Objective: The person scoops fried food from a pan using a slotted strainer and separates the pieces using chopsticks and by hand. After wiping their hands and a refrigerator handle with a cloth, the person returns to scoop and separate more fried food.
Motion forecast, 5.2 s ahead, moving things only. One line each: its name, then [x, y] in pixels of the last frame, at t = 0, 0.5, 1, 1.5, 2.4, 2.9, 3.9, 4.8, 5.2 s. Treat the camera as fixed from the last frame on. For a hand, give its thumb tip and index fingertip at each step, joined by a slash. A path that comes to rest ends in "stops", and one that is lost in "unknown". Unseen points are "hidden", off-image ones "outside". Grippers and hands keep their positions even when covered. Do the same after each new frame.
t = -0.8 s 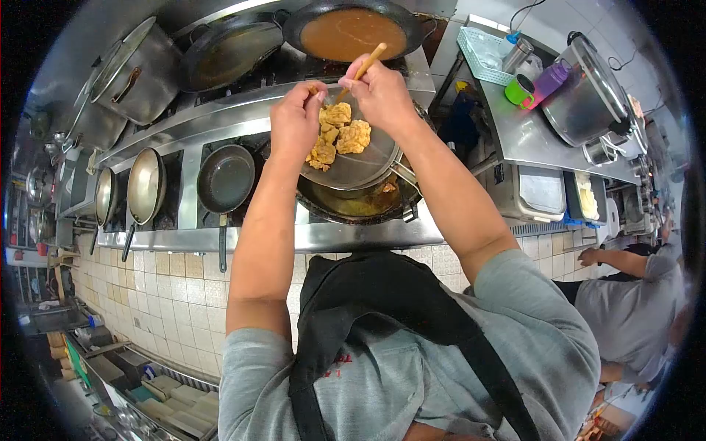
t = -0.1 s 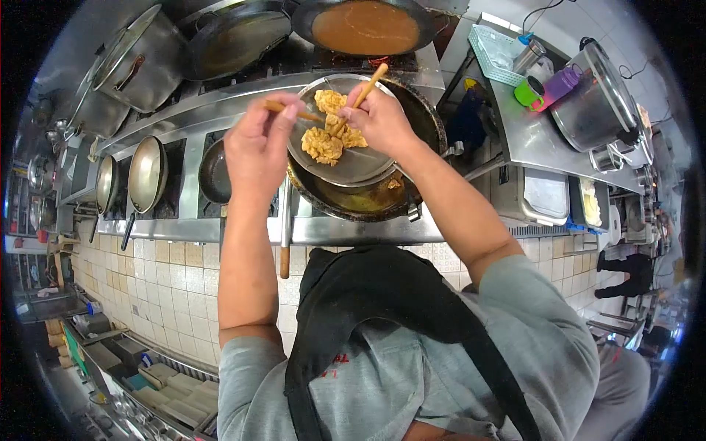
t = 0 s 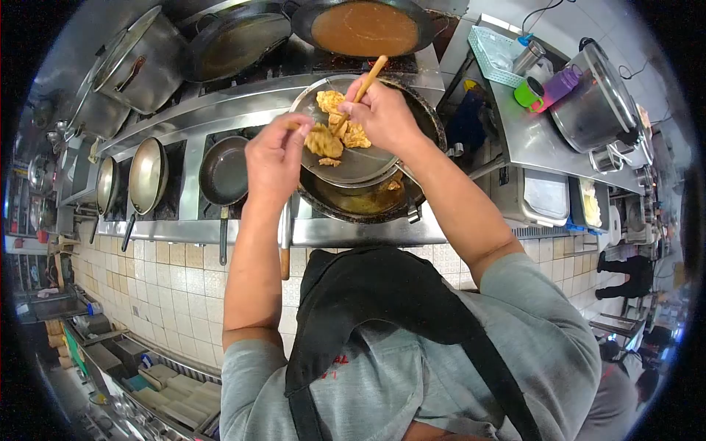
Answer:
mesh strainer with wooden handle: [347, 135] [347, 135] [347, 135] [374, 95] [377, 29] [368, 24] stops
wooden chopstick: [300, 126] [302, 123] [343, 165] [227, 188] [336, 153] stops
wooden chopstick: [362, 90] [379, 78] hidden hidden [385, 174] stops
golden fried food pieces: [336, 128] [340, 125] [342, 121] [361, 97] [364, 29] [363, 21] stops
left hand: [306, 127]/[306, 120] [301, 125]/[302, 117] [332, 168]/[333, 150] [179, 232]/[175, 217] [335, 216]/[307, 192] [336, 318]/[330, 311] [370, 315]/[362, 314] [362, 305]/[355, 304] [354, 331]/[347, 327]
right hand: [346, 107]/[353, 100] [357, 97]/[363, 91] [391, 187]/[392, 169] [473, 236]/[470, 245] [459, 76]/[441, 83] [462, 331]/[463, 330] [499, 301]/[501, 301] [492, 282]/[492, 284] [484, 277]/[482, 276]

